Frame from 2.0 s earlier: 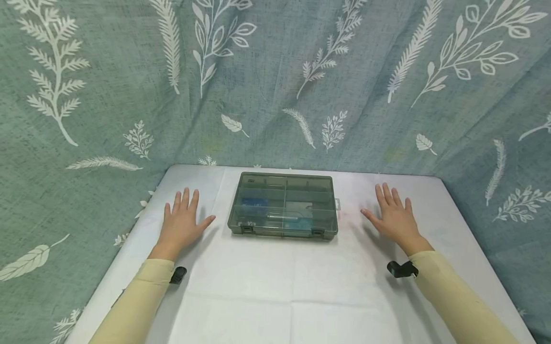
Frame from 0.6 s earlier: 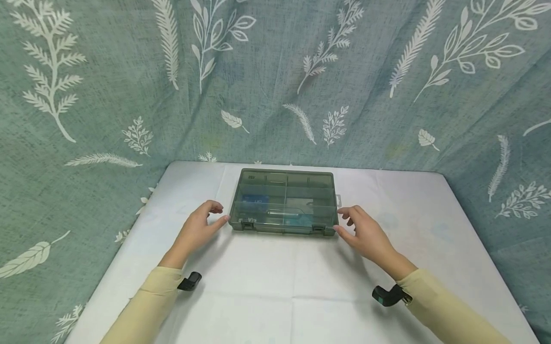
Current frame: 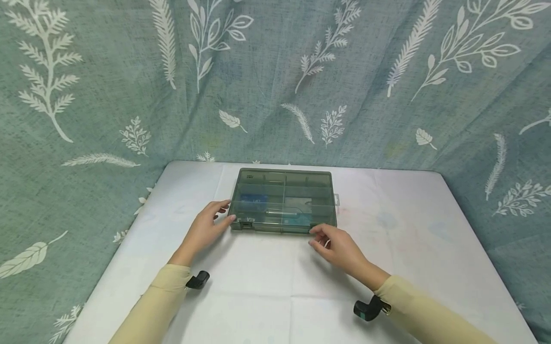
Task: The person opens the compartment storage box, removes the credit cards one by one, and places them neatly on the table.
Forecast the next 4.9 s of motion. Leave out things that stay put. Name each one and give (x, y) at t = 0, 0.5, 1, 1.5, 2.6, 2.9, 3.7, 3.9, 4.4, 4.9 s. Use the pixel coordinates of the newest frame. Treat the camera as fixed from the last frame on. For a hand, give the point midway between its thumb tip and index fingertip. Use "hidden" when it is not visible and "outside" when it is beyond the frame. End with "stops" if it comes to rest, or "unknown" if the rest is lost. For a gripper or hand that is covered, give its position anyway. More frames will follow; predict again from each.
right hand: (299, 238) (285, 242) (273, 239) (262, 236) (242, 235) (239, 233) (235, 228) stops

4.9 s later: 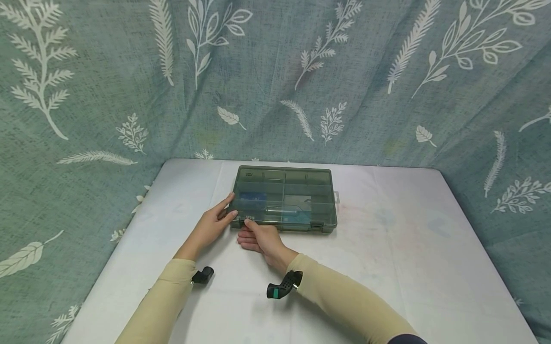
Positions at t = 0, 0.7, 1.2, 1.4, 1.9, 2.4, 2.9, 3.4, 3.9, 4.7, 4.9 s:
right hand: (234, 224) (234, 228) (233, 229) (234, 229) (242, 229) (255, 229) (267, 230) (280, 231) (290, 232) (301, 228) (300, 228)

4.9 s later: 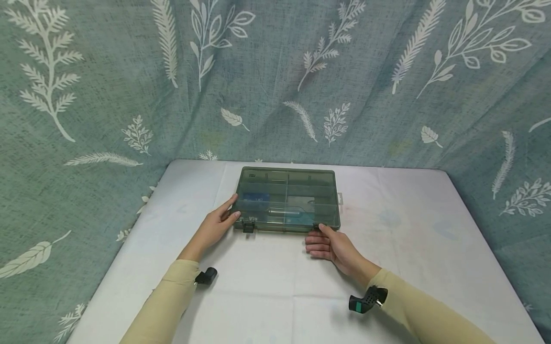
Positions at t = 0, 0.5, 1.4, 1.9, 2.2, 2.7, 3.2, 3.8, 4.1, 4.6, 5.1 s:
translucent green compartment box: (287, 201) (287, 200) (287, 201) (287, 201) (287, 201) (287, 201) (287, 201) (286, 202) (286, 201) (285, 205) (284, 212)
right hand: (303, 229) (303, 232) (303, 235) (316, 233) (326, 231) (332, 215) (325, 215) (324, 217) (325, 216) (327, 213) (331, 206)

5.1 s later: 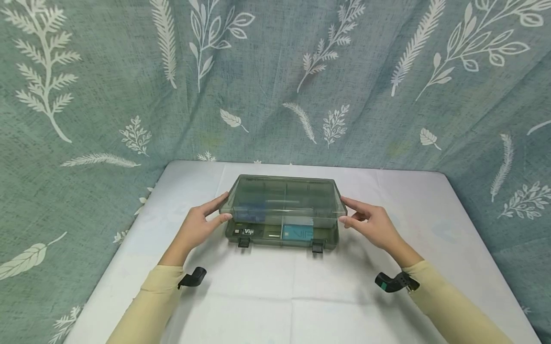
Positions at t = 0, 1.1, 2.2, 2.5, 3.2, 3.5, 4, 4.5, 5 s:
translucent green compartment box: (283, 214) (281, 226) (280, 226) (281, 225) (281, 225) (281, 224) (282, 223) (281, 227) (280, 232)
left hand: (220, 203) (212, 178) (215, 155) (217, 149) (218, 146) (219, 146) (222, 149) (223, 157) (223, 169)
right hand: (330, 208) (336, 186) (332, 163) (333, 159) (334, 156) (334, 156) (331, 167) (327, 174) (323, 184)

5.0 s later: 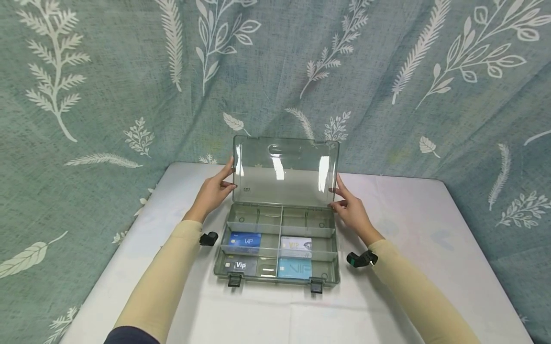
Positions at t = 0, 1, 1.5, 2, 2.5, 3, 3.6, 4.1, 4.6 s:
left hand: (225, 172) (223, 193) (224, 195) (223, 195) (224, 193) (224, 195) (221, 204) (219, 213) (217, 228)
right hand: (324, 188) (319, 204) (318, 207) (318, 208) (319, 207) (319, 207) (322, 210) (324, 215) (319, 225)

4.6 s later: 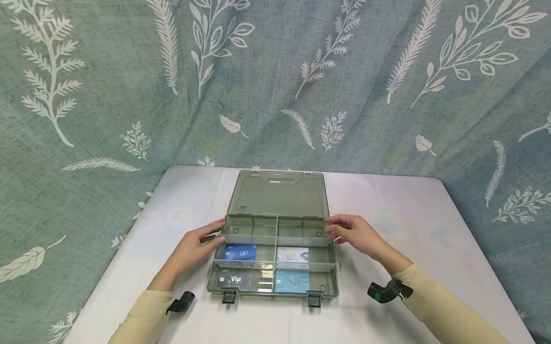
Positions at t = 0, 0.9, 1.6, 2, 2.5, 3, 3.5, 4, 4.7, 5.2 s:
left hand: (215, 230) (216, 244) stops
right hand: (317, 225) (310, 239) (301, 245) (297, 247) (296, 248) (298, 244) (297, 241) (295, 236) (283, 242) (282, 244)

